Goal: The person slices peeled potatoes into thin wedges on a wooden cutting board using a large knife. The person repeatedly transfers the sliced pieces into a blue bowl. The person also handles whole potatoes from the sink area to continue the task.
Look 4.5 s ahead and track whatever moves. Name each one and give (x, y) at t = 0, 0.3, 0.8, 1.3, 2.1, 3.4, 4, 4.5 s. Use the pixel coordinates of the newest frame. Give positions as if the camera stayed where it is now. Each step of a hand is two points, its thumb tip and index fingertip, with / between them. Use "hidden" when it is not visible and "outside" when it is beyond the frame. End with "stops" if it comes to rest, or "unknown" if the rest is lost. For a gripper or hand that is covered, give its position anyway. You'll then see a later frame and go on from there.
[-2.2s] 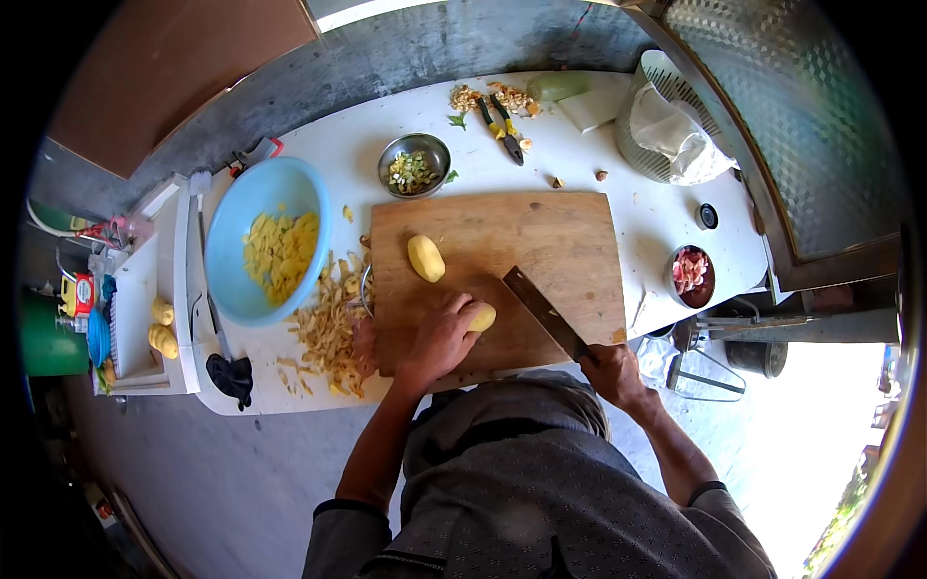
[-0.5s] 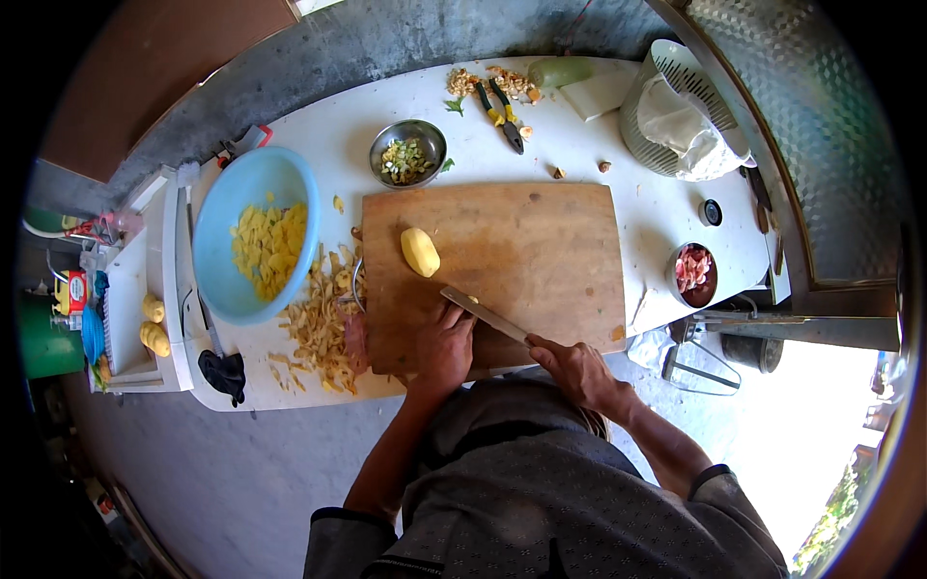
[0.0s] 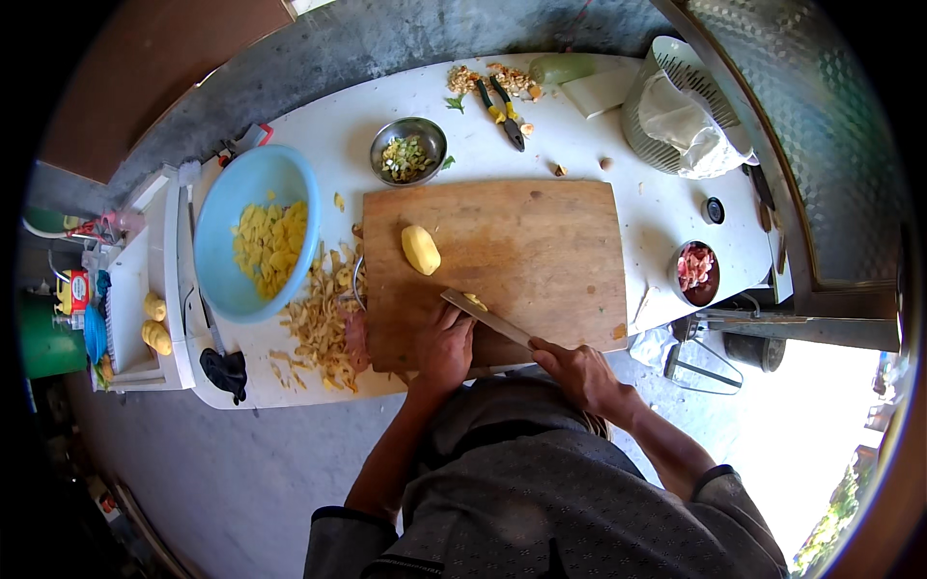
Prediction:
large cleaver knife: (495, 323) (493, 324) (490, 320) (491, 327) (482, 321) (478, 326) (481, 332) (474, 327)
batch of potato slices: hidden hidden (476, 303) (476, 310) (476, 311) (473, 320) (476, 325) (470, 321)
left hand: (470, 326)/(476, 307) (470, 327)/(474, 309) (472, 326)/(475, 309) (466, 334)/(471, 315) (466, 331)/(469, 315) (464, 333)/(464, 318) (463, 332)/(463, 319) (457, 326)/(456, 315)

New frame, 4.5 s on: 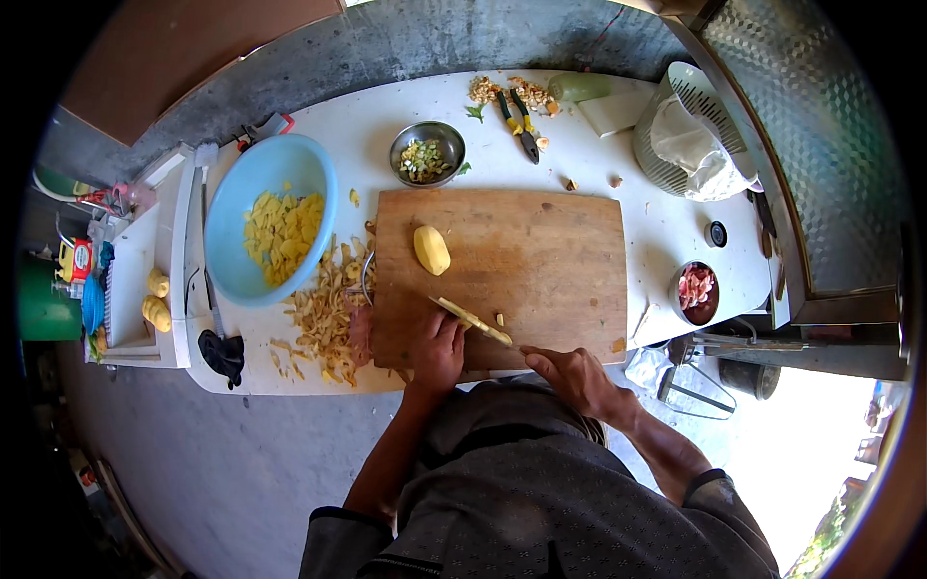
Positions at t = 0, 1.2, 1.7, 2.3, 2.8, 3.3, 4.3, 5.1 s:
right hand: (534, 362)/(531, 351) (520, 346)/(522, 348) (528, 359)/(529, 358) (530, 364)/(532, 359) (525, 355)/(527, 352) (518, 359)/(525, 339) (530, 363)/(525, 347) (515, 358)/(520, 353)

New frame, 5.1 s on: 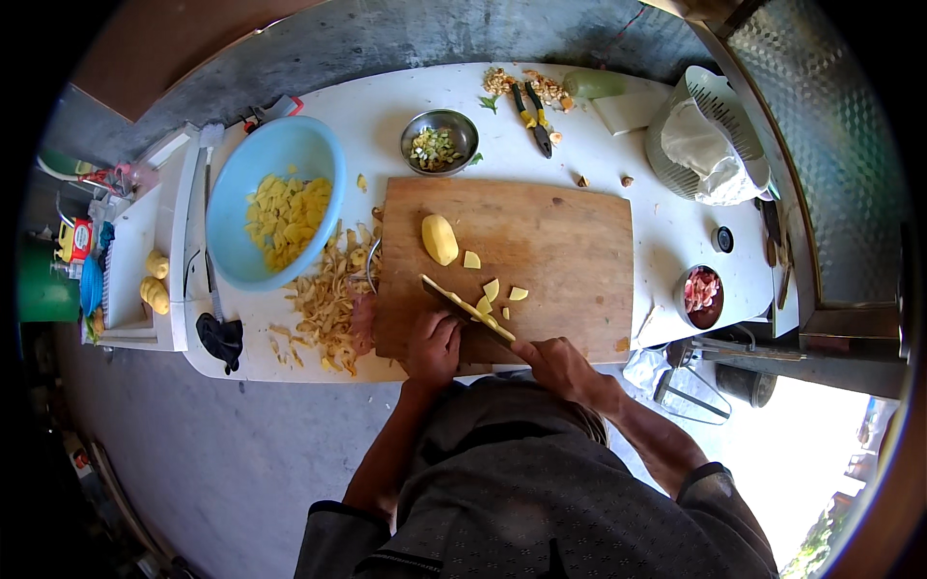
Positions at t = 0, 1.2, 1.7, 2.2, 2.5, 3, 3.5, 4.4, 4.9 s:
large cleaver knife: (472, 314) (477, 325) (463, 317) (470, 282) (463, 261) (436, 247) (370, 199) (331, 202) (355, 177)
batch of potato slices: (471, 308) (473, 321) (460, 313) (477, 279) (465, 255) (428, 248) (352, 205) (301, 214) hidden
left hand: (457, 326)/(456, 319) (455, 330)/(456, 324) (458, 333)/(456, 323) (471, 322)/(470, 306) (472, 319)/(475, 307) (469, 323)/(473, 322) (284, 236)/(280, 231) (312, 210)/(320, 189) (270, 210)/(266, 200)
right hand: (519, 353)/(524, 349) (539, 364)/(527, 344) (514, 357)/(509, 344) (524, 325)/(534, 346) (512, 307)/(529, 333) (482, 306)/(500, 273) (409, 246)/(423, 210) (343, 230)/(357, 210) (402, 225)/(425, 197)

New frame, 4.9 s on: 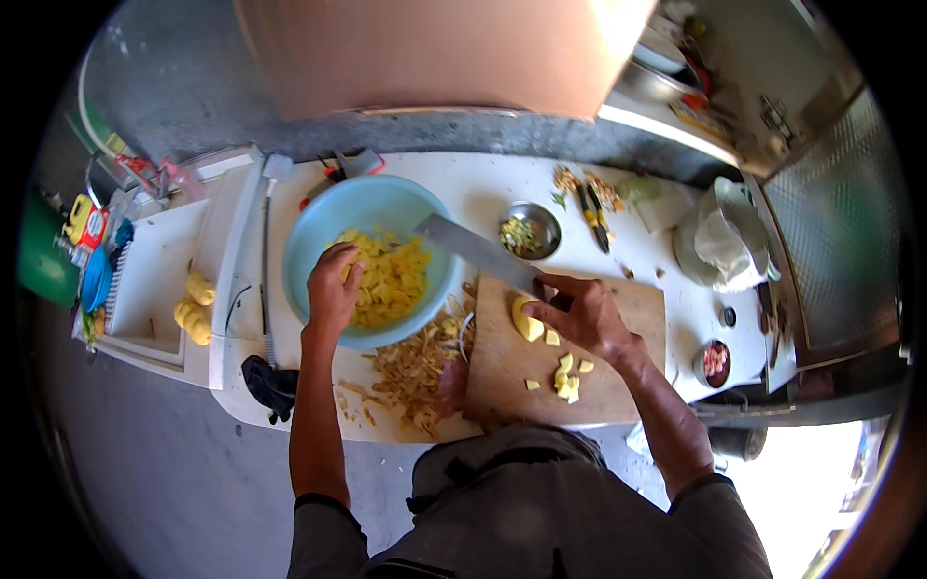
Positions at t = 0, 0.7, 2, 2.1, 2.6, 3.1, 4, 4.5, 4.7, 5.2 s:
large cleaver knife: (485, 256) (615, 381) (547, 381) (544, 354) (446, 254) (470, 260) (640, 357) (579, 354) (574, 356) (571, 354)
peeled potato: (527, 318) (527, 318) (527, 318) hidden hidden hidden (552, 353) stops
small pile of potato slices: (566, 379) (563, 382) (545, 370) (545, 346) (362, 265) (378, 287) hidden hidden hidden hidden
left hand: (365, 265)/(360, 253) (559, 388)/(554, 337) (565, 375)/(566, 338) (562, 349)/(564, 315) (376, 244)/(370, 240) (393, 284)/(385, 276) (537, 354)/(558, 344) (538, 360)/(527, 341) (542, 360)/(530, 343) (544, 359)/(533, 348)
right hand: (532, 306)/(543, 284) (619, 421)/(616, 434) (559, 423)/(560, 432) (557, 405)/(557, 414) (476, 309)/(483, 318) (496, 312)/(501, 326) (644, 410)/(642, 422) (612, 396)/(615, 403) stops

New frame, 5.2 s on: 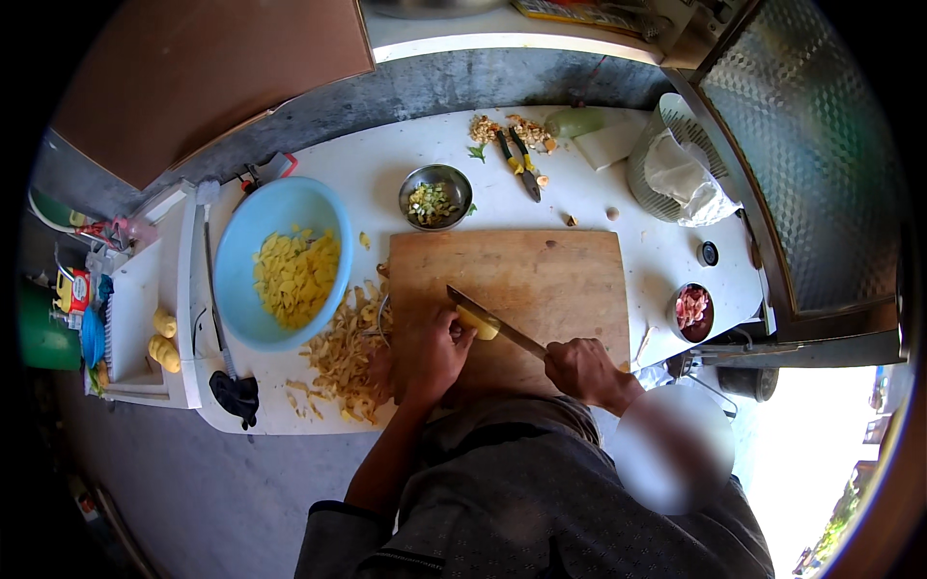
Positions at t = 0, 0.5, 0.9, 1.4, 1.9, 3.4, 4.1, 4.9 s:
large cleaver knife: (498, 323) (484, 320) (481, 322) (488, 332) (495, 318) (499, 340) stops
left hand: (474, 331)/(461, 321) (472, 333)/(459, 320) (451, 329)/(438, 309) (461, 339)/(470, 320) (434, 292)/(435, 250) (475, 342)/(478, 328) stops
right hand: (550, 361)/(559, 365) (530, 354)/(539, 359) (529, 356)/(539, 361) (527, 354)/(534, 356) (545, 353)/(553, 358) (543, 377)/(535, 368) stops

